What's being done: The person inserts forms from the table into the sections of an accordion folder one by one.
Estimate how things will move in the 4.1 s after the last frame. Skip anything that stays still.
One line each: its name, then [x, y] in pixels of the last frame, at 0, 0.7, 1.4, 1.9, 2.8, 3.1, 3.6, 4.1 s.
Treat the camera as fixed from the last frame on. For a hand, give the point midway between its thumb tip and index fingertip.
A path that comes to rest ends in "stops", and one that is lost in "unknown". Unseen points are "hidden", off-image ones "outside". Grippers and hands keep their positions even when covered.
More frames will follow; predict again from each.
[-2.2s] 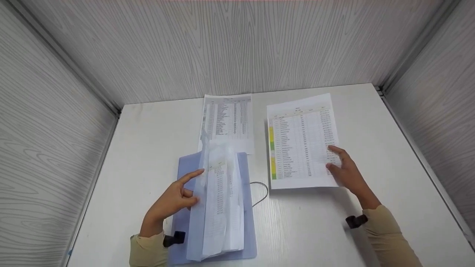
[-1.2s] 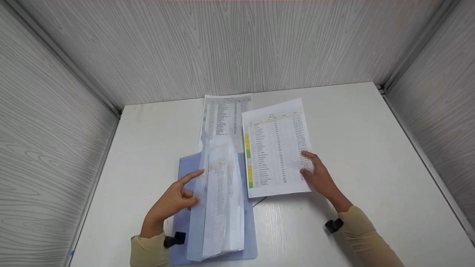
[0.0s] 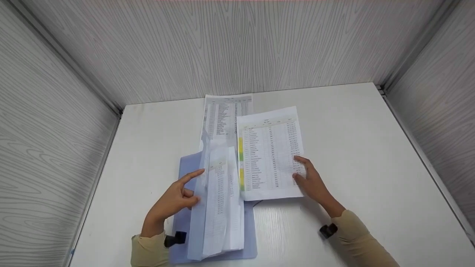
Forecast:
printed form with yellow and green margin: [270, 155] [276, 152] [268, 158] [264, 169] [264, 190] [264, 194] [265, 200] [266, 199]
right hand: [291, 161] [296, 161] [287, 164] [285, 174] [281, 194] [279, 197] [279, 201] [281, 202]

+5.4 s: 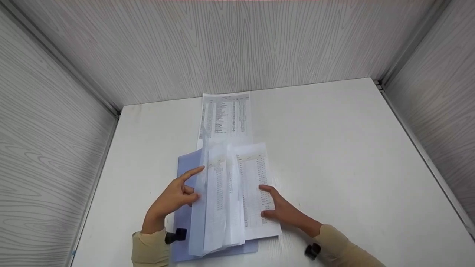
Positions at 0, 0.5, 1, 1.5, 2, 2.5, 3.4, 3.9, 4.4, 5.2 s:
printed form with yellow and green margin: [252, 192] [252, 193] [250, 193] [250, 194] [248, 195] [245, 198] [242, 197] stops
right hand: [256, 196] [256, 196] [251, 195] [252, 187] [256, 185] [248, 189] [246, 189] [245, 192] [243, 192] [251, 170]

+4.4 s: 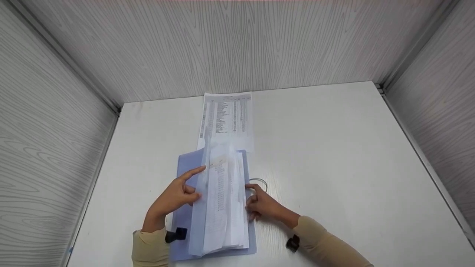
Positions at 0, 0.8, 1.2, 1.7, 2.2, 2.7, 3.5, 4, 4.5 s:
printed form with gray table: [226, 121] [226, 121] [226, 121] [226, 121] [227, 120] [228, 121] [237, 121] [251, 125] [253, 124]
translucent blue accordion folder: [214, 202] [214, 202] [213, 202] [214, 202] [214, 201] [213, 202] [192, 203] stops
left hand: [200, 179] [200, 179] [199, 179] [200, 179] [200, 179] [199, 179] [179, 180] stops
right hand: [243, 192] [252, 170] [251, 153] [249, 145] [247, 145] [249, 147] [264, 145] [276, 151] [273, 139]

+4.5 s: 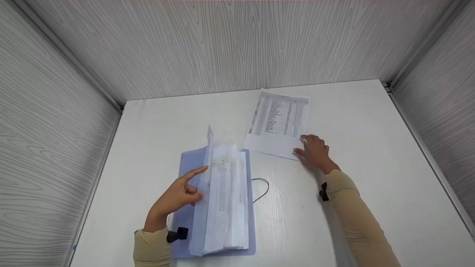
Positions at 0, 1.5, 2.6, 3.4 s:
printed form with gray table: [279, 124] [280, 128] [291, 130] [285, 126]
right hand: [294, 140] [297, 141] [313, 143] [307, 141]

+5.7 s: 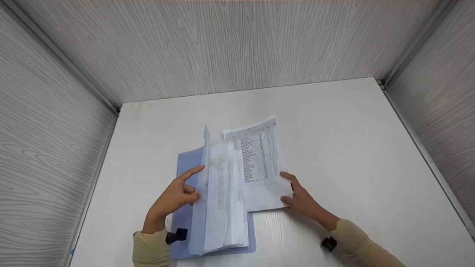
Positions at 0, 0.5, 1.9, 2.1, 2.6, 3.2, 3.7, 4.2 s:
printed form with gray table: [259, 165] [264, 181] [264, 184] [264, 184] [267, 188] [261, 196] [258, 201] [255, 197]
right hand: [278, 181] [282, 196] [276, 162] [275, 164] [275, 169] [266, 179] [261, 184] [252, 180]

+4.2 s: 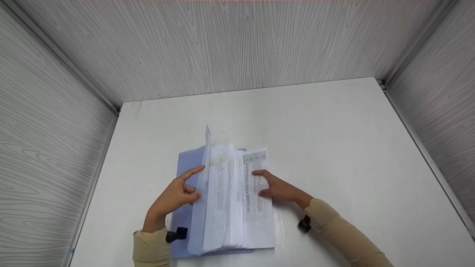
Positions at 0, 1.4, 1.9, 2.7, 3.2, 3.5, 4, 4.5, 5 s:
printed form with gray table: [255, 197] [249, 197] [246, 196] [244, 196] hidden hidden hidden hidden hidden
left hand: [200, 179] [199, 178] [200, 178] [202, 177] [204, 178] [208, 178] [213, 179] [224, 182] [233, 184]

